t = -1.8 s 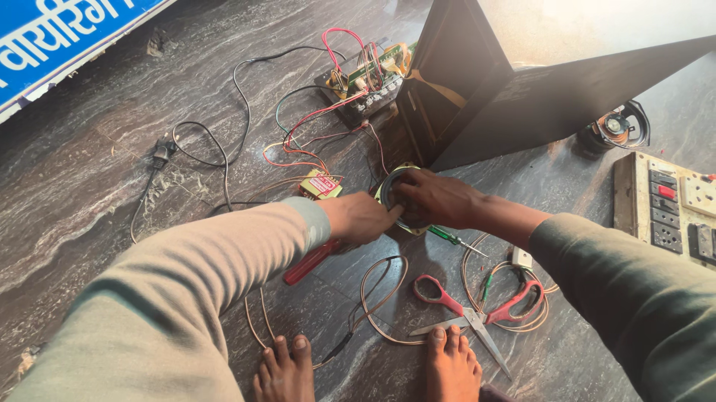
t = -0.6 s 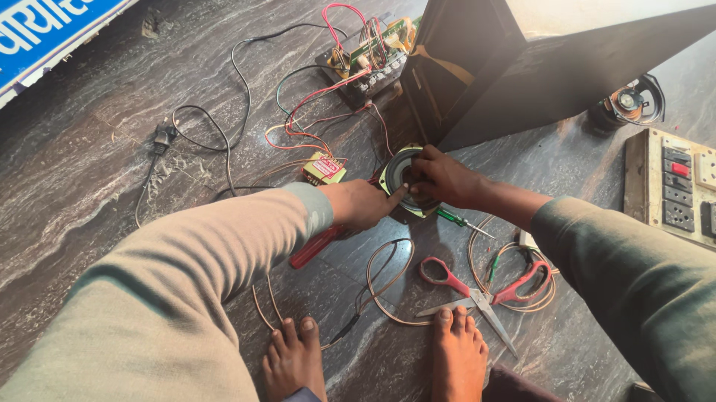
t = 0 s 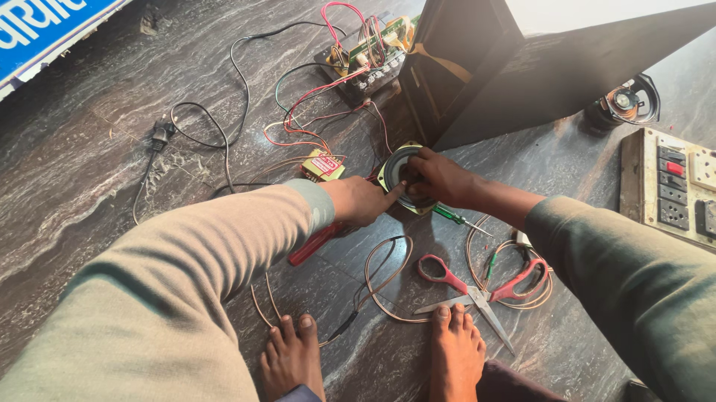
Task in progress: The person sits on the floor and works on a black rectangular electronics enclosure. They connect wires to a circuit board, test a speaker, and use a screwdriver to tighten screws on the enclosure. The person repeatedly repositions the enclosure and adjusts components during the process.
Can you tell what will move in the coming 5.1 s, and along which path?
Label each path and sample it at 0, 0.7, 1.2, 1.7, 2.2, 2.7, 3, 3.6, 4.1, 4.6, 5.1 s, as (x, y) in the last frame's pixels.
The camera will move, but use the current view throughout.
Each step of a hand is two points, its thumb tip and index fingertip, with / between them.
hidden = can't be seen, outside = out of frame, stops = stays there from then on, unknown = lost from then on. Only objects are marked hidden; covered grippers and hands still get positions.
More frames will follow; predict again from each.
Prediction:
small speaker with square greenish frame: (407, 180) (407, 182) (409, 178) (405, 174) (402, 172) (404, 170) (404, 171) (403, 169) (403, 167) stops
left hand: (365, 210)/(400, 182) (386, 186)/(391, 172) (386, 197)/(387, 188) (380, 192)/(381, 185) (378, 195)/(383, 183) (381, 191)/(385, 182) (381, 192)/(384, 182) (382, 187)/(384, 179) (385, 188)/(384, 181) (387, 186)/(387, 176) (391, 190)/(386, 176)
right hand: (412, 192)/(409, 175) (416, 168)/(414, 153) (417, 172)/(406, 153) (403, 183)/(393, 158) (402, 181)/(392, 162) (402, 176)/(396, 155) (401, 179)/(400, 158) (399, 177)/(404, 165) (401, 168)/(397, 155) stops

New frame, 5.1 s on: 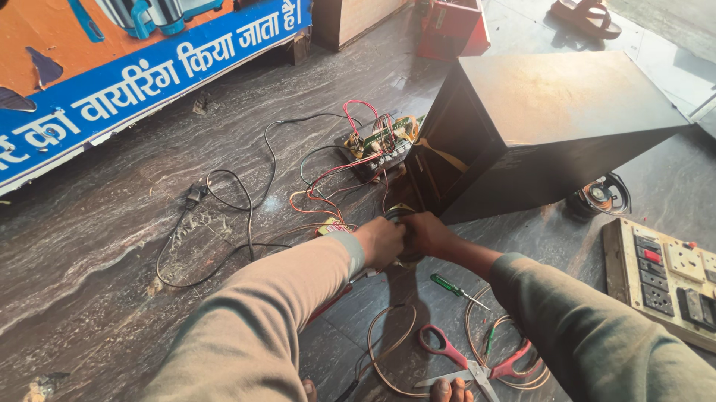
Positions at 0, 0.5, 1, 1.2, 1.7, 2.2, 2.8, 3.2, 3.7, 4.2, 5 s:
left hand: (392, 262)/(388, 248) (401, 244)/(398, 246) (398, 248)/(397, 248) (402, 248)/(403, 245) (401, 252)/(399, 251) (399, 250)/(403, 245) (400, 250)/(404, 243) (405, 249)/(407, 242) (403, 249)/(405, 244) (403, 247)/(405, 243) (384, 209)/(369, 202)
right hand: (402, 243)/(400, 229) (405, 236)/(405, 228) (413, 237)/(401, 228) (410, 237)/(403, 231) (410, 234)/(403, 230) (411, 231)/(404, 231) (413, 229)/(402, 230) (411, 231)/(400, 227) (408, 231)/(399, 229) (410, 235)/(400, 229) (398, 198)/(400, 195)

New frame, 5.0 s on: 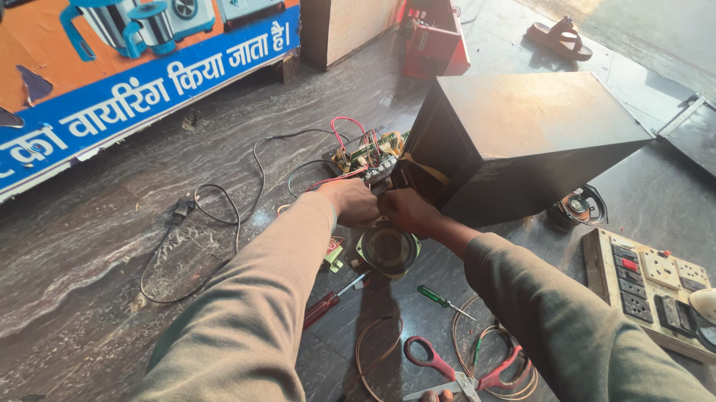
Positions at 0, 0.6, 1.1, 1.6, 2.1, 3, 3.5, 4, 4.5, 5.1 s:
circuit board on black panel with wires: (364, 160) (365, 157) (365, 159) (366, 159) (370, 160) (369, 163) (362, 145) stops
left hand: (369, 222)/(355, 216) (366, 216)/(349, 209) (366, 211)/(354, 211) (366, 209)/(350, 208) (352, 198)/(338, 194) (407, 124)/(404, 147) (465, 119)/(458, 142) (443, 99)/(440, 123) (417, 77)/(410, 112) (399, 176)/(386, 175)
right hand: (384, 212)/(386, 209) (388, 209)/(393, 204) (389, 209)/(394, 204) (380, 202)/(379, 181) (374, 195)/(384, 189) (410, 212)/(416, 209) (420, 222)/(420, 219) (406, 213)/(391, 195) (427, 207)/(395, 195) (416, 264)/(387, 254)

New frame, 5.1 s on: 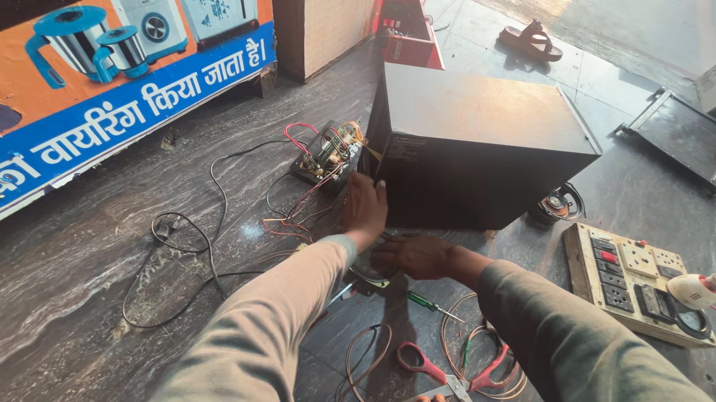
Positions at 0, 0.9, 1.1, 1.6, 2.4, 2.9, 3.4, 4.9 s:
small speaker with square greenish frame: (375, 261) (374, 261) (375, 261) (375, 258) (374, 261) (373, 259) (370, 261) (387, 250)
left hand: (381, 183)/(368, 182) (349, 265)/(357, 256) (353, 263)/(359, 252) (338, 276)/(372, 266) (356, 266)/(364, 256) (355, 270)/(366, 258) (348, 276)/(368, 263) (373, 226)/(394, 208)
right hand: (403, 269)/(375, 261) (412, 264)/(383, 259) (412, 262)/(385, 259) (411, 259)/(384, 256) (404, 267)/(385, 261) (408, 267)/(378, 251) (418, 272)/(380, 264) (488, 235)/(492, 233)

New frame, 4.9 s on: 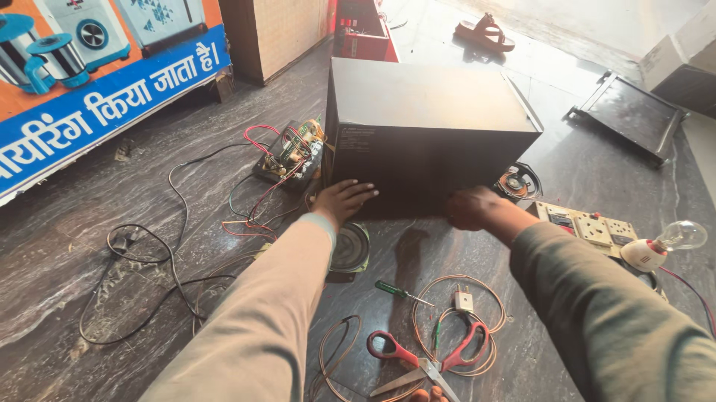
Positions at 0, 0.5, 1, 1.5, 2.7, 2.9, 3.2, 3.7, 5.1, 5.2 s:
black rectangular enclosure: (425, 138) (406, 130) (403, 130) (403, 129) (404, 127) (404, 127) (404, 127) (400, 127) (411, 141) (405, 152)
left hand: (343, 221)/(362, 202) (308, 196)/(335, 181) (385, 206)/(420, 192) (456, 159)/(480, 127) (439, 200)/(473, 177) (431, 201)/(449, 163) (418, 201)/(418, 172) (311, 172)/(293, 168) (317, 131)/(304, 144) (313, 132)/(304, 151)
right hand: (454, 220)/(458, 218) (489, 218)/(501, 184) (477, 181)/(483, 168) (486, 179)/(482, 165) (481, 195)/(492, 191) (482, 192)/(494, 178) (477, 209)/(484, 184) (479, 186)/(464, 184) (514, 174)/(470, 181) (506, 179)/(473, 203)

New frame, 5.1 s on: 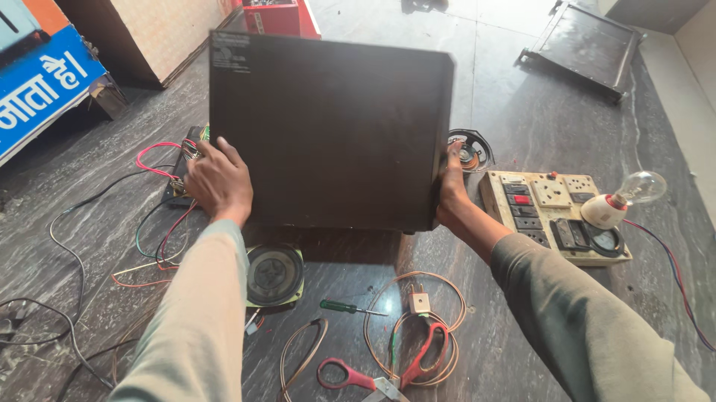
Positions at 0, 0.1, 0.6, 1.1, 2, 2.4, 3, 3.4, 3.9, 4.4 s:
black rectangular enclosure: (330, 132) (329, 144) (327, 161) (324, 161) (318, 162) stops
green-handled screwdriver: (351, 308) (351, 308) (351, 308) (351, 308) (351, 308) (351, 308) (351, 308) (339, 314) (471, 195) (454, 141)
left hand: (222, 137)/(213, 154) (221, 137)/(218, 160) (230, 141)/(221, 163) (308, 160)/(290, 139) (387, 237)/(402, 196) (377, 224)/(392, 173) (376, 223)/(396, 183) (398, 214)/(392, 183) (402, 187)/(397, 170) (397, 177)/(418, 162)
right hand: (460, 143)/(418, 155) (454, 148)/(425, 178) (437, 160)/(428, 185) (429, 166)/(422, 183) (439, 172)/(439, 163) (384, 252)/(374, 228) (371, 310)/(354, 283) (360, 310)/(350, 293) (456, 198)/(455, 200) (445, 128)/(443, 133)

